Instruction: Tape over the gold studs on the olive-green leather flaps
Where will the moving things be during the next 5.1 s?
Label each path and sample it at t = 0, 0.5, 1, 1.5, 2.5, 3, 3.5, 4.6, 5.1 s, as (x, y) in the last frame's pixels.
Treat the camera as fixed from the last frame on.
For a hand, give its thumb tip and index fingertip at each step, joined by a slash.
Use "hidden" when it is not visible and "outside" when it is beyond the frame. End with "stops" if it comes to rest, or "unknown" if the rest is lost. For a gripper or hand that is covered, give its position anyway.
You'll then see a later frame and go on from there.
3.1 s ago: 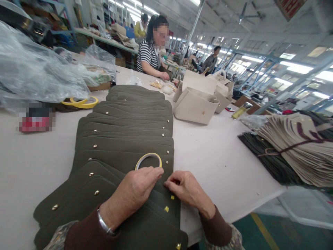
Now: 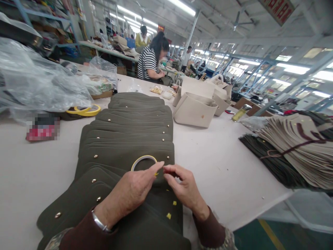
yellow tape roll: (144, 167) (149, 168) (153, 169) (146, 169) (147, 170) (146, 169) (153, 169) hidden hidden

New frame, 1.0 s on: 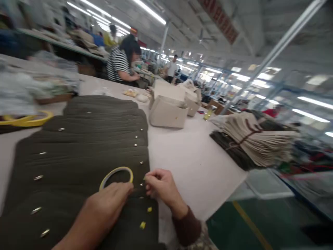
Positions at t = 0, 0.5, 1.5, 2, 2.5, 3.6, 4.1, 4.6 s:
yellow tape roll: (117, 181) (111, 182) (109, 184) (108, 182) (115, 181) hidden hidden (103, 164)
left hand: (129, 194)/(132, 190) (120, 198)/(124, 199) (119, 193)/(128, 183) (120, 198)/(126, 185) (123, 191)/(129, 192) unknown
right hand: (138, 177)/(140, 181) (138, 186)/(137, 191) (136, 193)/(133, 198) (131, 192)/(125, 195) (136, 179)/(136, 182) unknown

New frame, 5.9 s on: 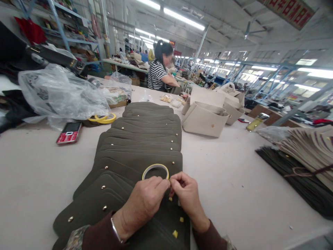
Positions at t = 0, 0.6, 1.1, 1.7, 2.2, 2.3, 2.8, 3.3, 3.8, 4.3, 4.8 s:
yellow tape roll: (156, 176) (153, 173) (152, 174) (155, 170) (155, 175) (156, 174) (158, 174) (152, 170) (151, 170) (149, 165) (148, 162)
left hand: (165, 187)/(165, 194) (161, 189)/(162, 190) (160, 187)/(162, 189) (161, 186)/(164, 189) (164, 187)/(169, 175) (163, 186)/(169, 176) (167, 183)/(166, 189) (159, 182)/(162, 184) (159, 182)/(162, 183) (159, 176)/(163, 170) (156, 172)/(161, 166)
right hand: (173, 178)/(173, 182) (175, 186)/(172, 190) (175, 180)/(175, 177) (173, 183)/(171, 187) (171, 185)/(166, 184) (172, 185)/(165, 188) (174, 174)/(174, 179) (173, 168)/(171, 172) (174, 171)/(171, 173) (178, 173)/(175, 174) (177, 176)/(173, 172)

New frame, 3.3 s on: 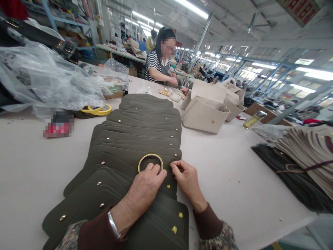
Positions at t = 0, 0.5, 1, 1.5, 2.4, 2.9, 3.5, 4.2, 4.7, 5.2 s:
yellow tape roll: (150, 165) (150, 165) (148, 160) (147, 157) (153, 168) (151, 164) (151, 167) (152, 168) (154, 169) (156, 173)
left hand: (158, 178)/(161, 180) (158, 178)/(161, 179) (159, 173)/(163, 167) (155, 168)/(161, 162) (164, 177)/(167, 176) (160, 176)/(161, 178) (159, 180)/(161, 184) (161, 181)/(163, 185) (164, 180)/(171, 170) (165, 184)/(171, 173)
right hand: (172, 164)/(171, 168) (174, 167)/(171, 169) (178, 169)/(174, 170) (176, 172)/(172, 168) (171, 178)/(169, 182) (177, 173)/(177, 176) (177, 183)/(174, 187) (175, 179)/(172, 182) (175, 183)/(175, 180) (173, 182)/(167, 185)

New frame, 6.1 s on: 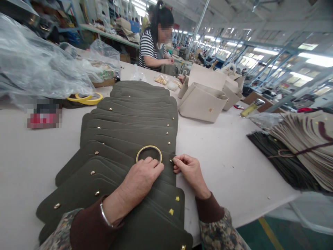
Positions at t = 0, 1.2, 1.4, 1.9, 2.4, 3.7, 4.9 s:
left hand: (158, 172)/(159, 173) (157, 170)/(158, 172) (158, 167)/(160, 169) (158, 168)/(163, 153) (158, 167)/(160, 169) (155, 165)/(156, 167) (155, 167)/(156, 170)
right hand: (173, 159)/(174, 163) (171, 160)/(168, 162) (170, 165)/(168, 169) (168, 165)/(164, 161) (168, 168)/(164, 172) (170, 163)/(170, 165) (168, 171)/(164, 172)

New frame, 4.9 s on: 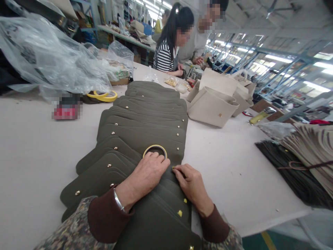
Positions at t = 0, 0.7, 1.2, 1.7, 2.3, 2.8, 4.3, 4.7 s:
yellow tape roll: (155, 155) (158, 153) (161, 157) (163, 158) (156, 150) (156, 152) (160, 156) (163, 157)
left hand: (164, 166)/(165, 169) (168, 162)/(174, 158) (169, 167)/(175, 158) (172, 166)/(171, 172) (165, 166)/(166, 167) (165, 168)/(164, 170) (168, 164)/(175, 153) (170, 170)/(171, 166)
right hand: (177, 171)/(173, 172) (178, 166)/(175, 173) (177, 166)/(171, 168) (177, 161)/(177, 165) (179, 156)/(178, 158) (177, 163)/(175, 165) (178, 163)/(175, 160) (172, 171)/(170, 170)

